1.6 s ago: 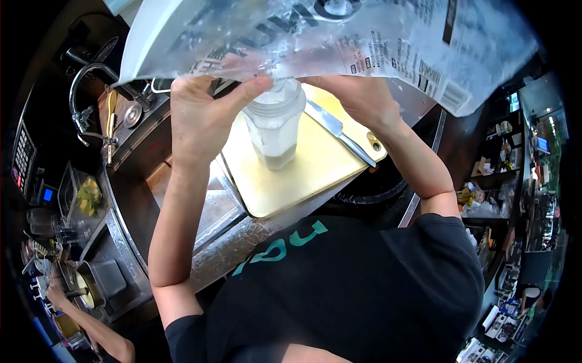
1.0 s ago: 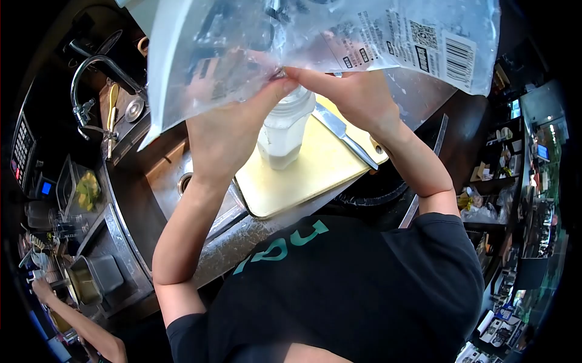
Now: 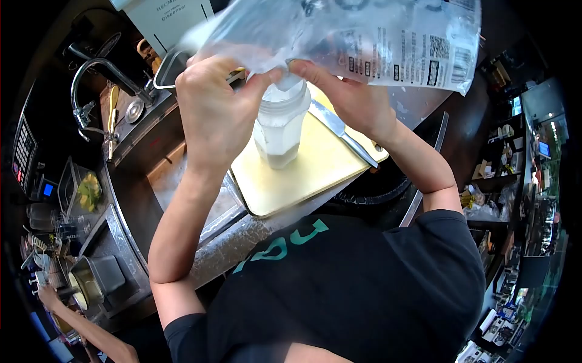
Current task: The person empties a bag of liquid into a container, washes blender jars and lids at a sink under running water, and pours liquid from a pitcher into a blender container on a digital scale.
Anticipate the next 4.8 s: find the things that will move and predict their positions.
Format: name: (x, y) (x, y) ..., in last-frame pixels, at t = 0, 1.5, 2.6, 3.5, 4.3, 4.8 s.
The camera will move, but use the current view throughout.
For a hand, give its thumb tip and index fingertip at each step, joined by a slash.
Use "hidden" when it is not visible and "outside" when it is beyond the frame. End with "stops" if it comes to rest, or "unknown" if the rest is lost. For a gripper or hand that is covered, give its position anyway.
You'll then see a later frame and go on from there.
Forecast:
printed plastic coconut water bag: (341, 41) (112, 39) (172, 249) (172, 228) (169, 272) (217, 249)
steel kitchen knife: (343, 132) (343, 132) (343, 132) (343, 132) (343, 132) (391, 182)
left hand: (273, 72)/(264, 56) (88, 119)/(65, 91) (145, 247)/(144, 240) (152, 224)/(152, 221) (104, 241)/(108, 235) (210, 206)/(205, 204)
right hand: (295, 72)/(290, 55) (128, 17)/(144, 46) (161, 226)/(157, 221) (169, 211)/(168, 208) (346, 143)/(355, 133) (392, 210)/(394, 201)

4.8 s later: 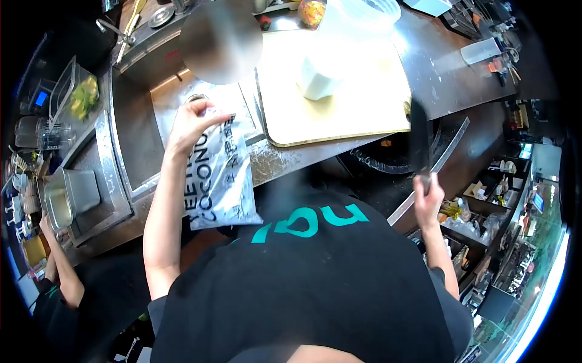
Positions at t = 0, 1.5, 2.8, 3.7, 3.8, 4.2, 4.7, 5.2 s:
printed plastic coconut water bag: (221, 171) (262, 174) (257, 179) (318, 188) (332, 191) (343, 191) (346, 193) (360, 182)
steel kitchen knife: (421, 150) (298, 130) (366, 158) (388, 96) stops
left hand: (229, 117)/(221, 115) (278, 119)/(257, 118) (270, 119)/(259, 116) (331, 150)/(324, 141) (341, 147)/(335, 140) (361, 160)/(359, 152) (355, 157)/(358, 154) (351, 123)/(343, 122)
right hand: (414, 179)/(418, 170) (319, 155)/(328, 146) (389, 195)/(394, 190) (347, 150)/(351, 142) (357, 151)/(366, 144) (371, 162)/(371, 154) (362, 163)/(375, 160) (386, 144)/(402, 123)

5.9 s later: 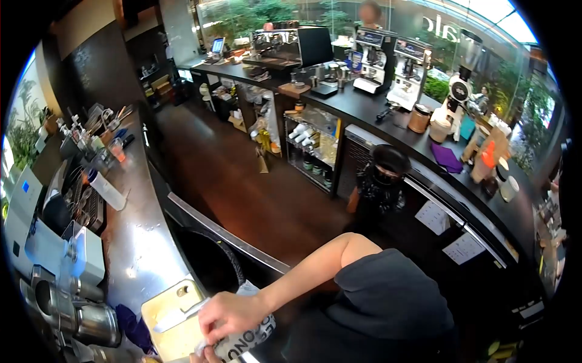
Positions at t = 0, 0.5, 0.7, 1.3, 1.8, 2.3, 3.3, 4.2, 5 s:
printed plastic coconut water bag: (247, 334) outside outside outside outside (512, 332) hidden hidden hidden
left hand: (206, 349)/(202, 346) outside outside unknown
right hand: (214, 341)/(213, 335) outside outside outside outside (509, 340)/(510, 341) unknown

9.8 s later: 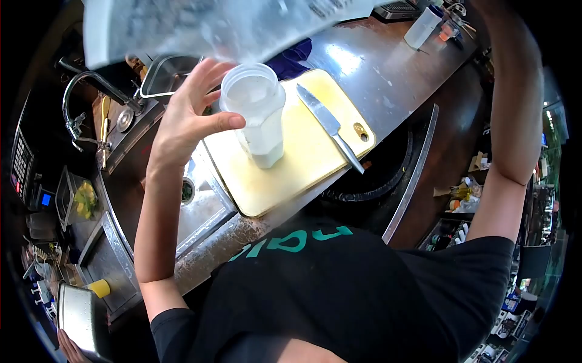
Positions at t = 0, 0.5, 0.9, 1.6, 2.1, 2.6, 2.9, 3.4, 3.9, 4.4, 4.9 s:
printed plastic coconut water bag: (223, 25) (228, 42) (211, 41) (271, 6) (240, 44) (254, 37) (299, 40) (399, 163) (394, 175) hidden hidden
clear plastic shaker bottle: (256, 116) (256, 119) (258, 115) (257, 121) (260, 120) (259, 121) (255, 116) (250, 111) (207, 242) (196, 345) outside
left hand: (246, 121)/(230, 67) (252, 144)/(229, 74) (246, 143)/(227, 75) (250, 147)/(228, 75) (245, 145)/(216, 80) (242, 139)/(211, 81) (255, 155)/(217, 81) (284, 128)/(245, 110) (262, 257)/(190, 244) outside/(164, 358) outside

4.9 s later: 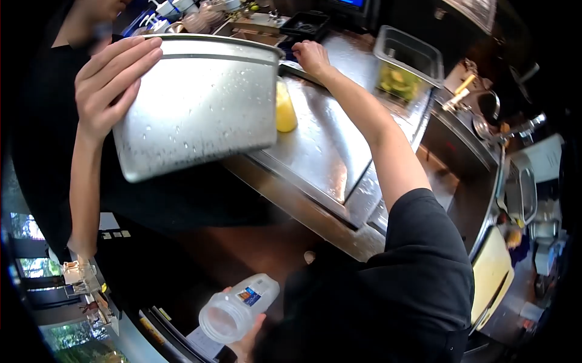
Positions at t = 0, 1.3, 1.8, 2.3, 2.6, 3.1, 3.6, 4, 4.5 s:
clear plastic shaker bottle: (239, 309) (276, 306) (272, 298) (254, 317) (271, 308) (295, 281) (304, 242) (327, 232) (246, 273)
dark blue shaker lid: hidden (271, 301) (276, 329) (260, 348) (312, 294) (330, 295) (317, 204) (336, 231) (258, 262)
left hand: (276, 313)/(222, 289) (288, 317)/(292, 274) (285, 318)/(296, 270) (260, 343)/(294, 297) (282, 332)/(302, 279) (310, 308)/(323, 259) (324, 257)/(312, 202) (333, 257)/(336, 195) (269, 297)/(242, 242)
right hand: (296, 54)/(295, 50) (292, 328)/(264, 323) (277, 362)/(272, 296) (281, 362)/(239, 355) (334, 349)/(265, 308) (337, 310)/(322, 275) (341, 253)/(332, 208) (326, 66)/(322, 56) (304, 61)/(303, 56)

